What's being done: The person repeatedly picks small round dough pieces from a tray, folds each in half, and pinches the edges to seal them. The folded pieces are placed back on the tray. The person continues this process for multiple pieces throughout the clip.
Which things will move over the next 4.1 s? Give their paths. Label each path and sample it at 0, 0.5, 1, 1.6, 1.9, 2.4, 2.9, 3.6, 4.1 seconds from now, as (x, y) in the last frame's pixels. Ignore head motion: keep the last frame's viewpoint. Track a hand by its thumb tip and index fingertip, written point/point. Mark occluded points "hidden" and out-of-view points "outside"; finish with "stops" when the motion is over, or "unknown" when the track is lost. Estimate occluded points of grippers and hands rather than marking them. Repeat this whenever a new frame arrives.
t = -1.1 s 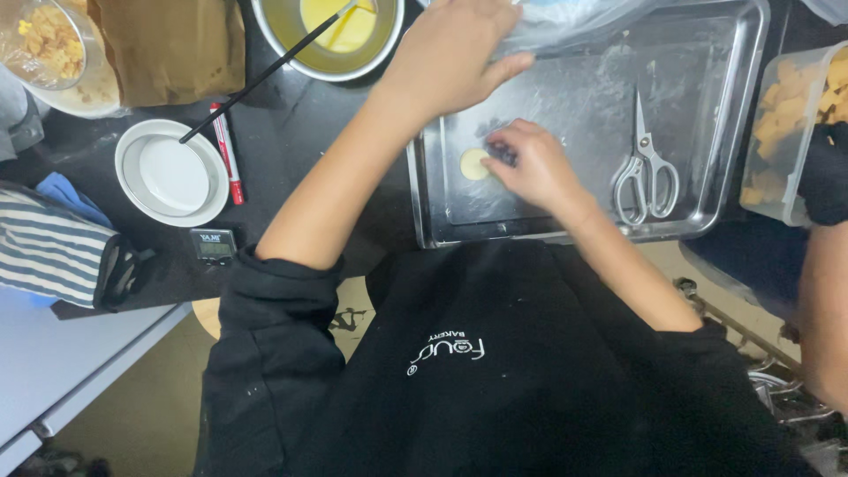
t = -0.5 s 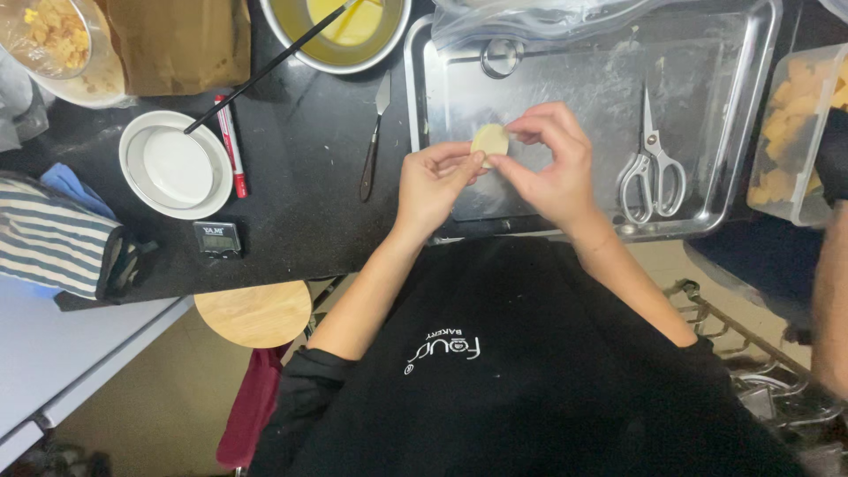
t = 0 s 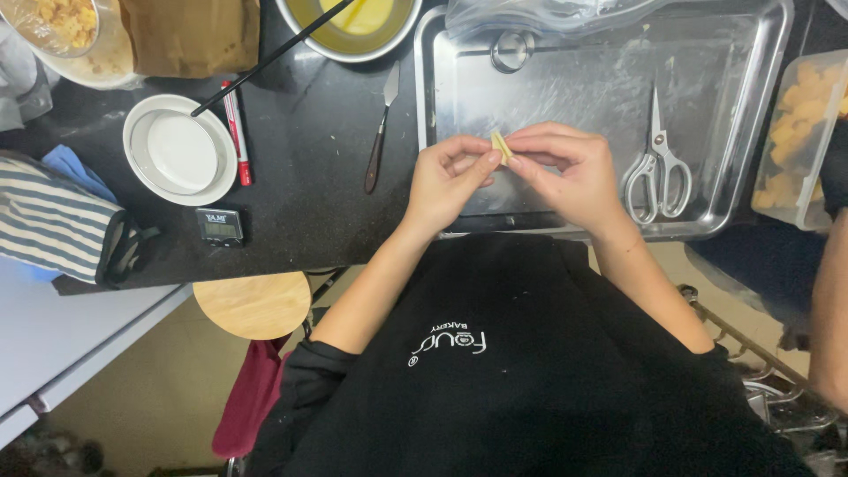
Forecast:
small round pale dough piece: (501, 146) (529, 128) (523, 136) (533, 140) stops
left hand: (492, 157)/(494, 152) (515, 172)/(515, 147) (523, 171)/(527, 154) (522, 181)/(527, 161) (529, 184)/(529, 166) (531, 192)/(532, 171) stops
right hand: (514, 163)/(510, 145) (551, 137)/(553, 127) (544, 167)/(541, 149) (540, 167)/(538, 153) (540, 170)/(539, 157) (544, 170)/(546, 159) stops

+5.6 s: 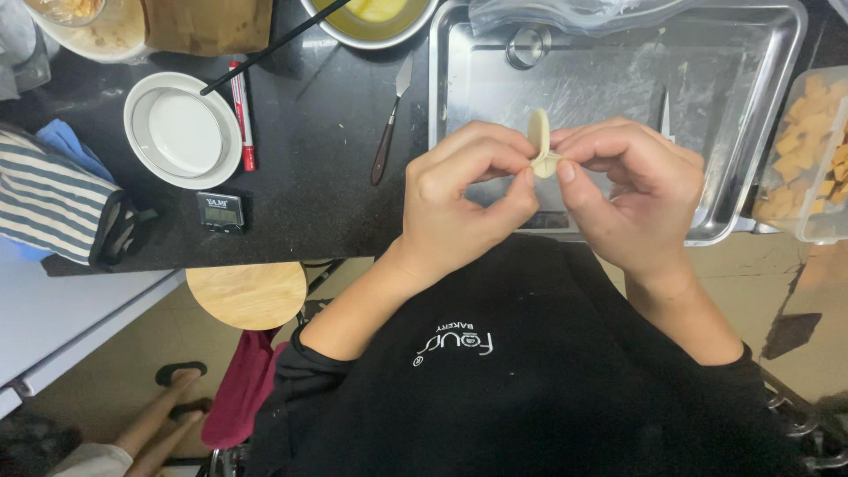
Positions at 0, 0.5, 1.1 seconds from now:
left hand: (541, 171)/(533, 162) (541, 177)/(547, 159) (550, 188)/(538, 165)
right hand: (559, 158)/(567, 149) (529, 191)/(552, 134) (541, 148)/(556, 146)

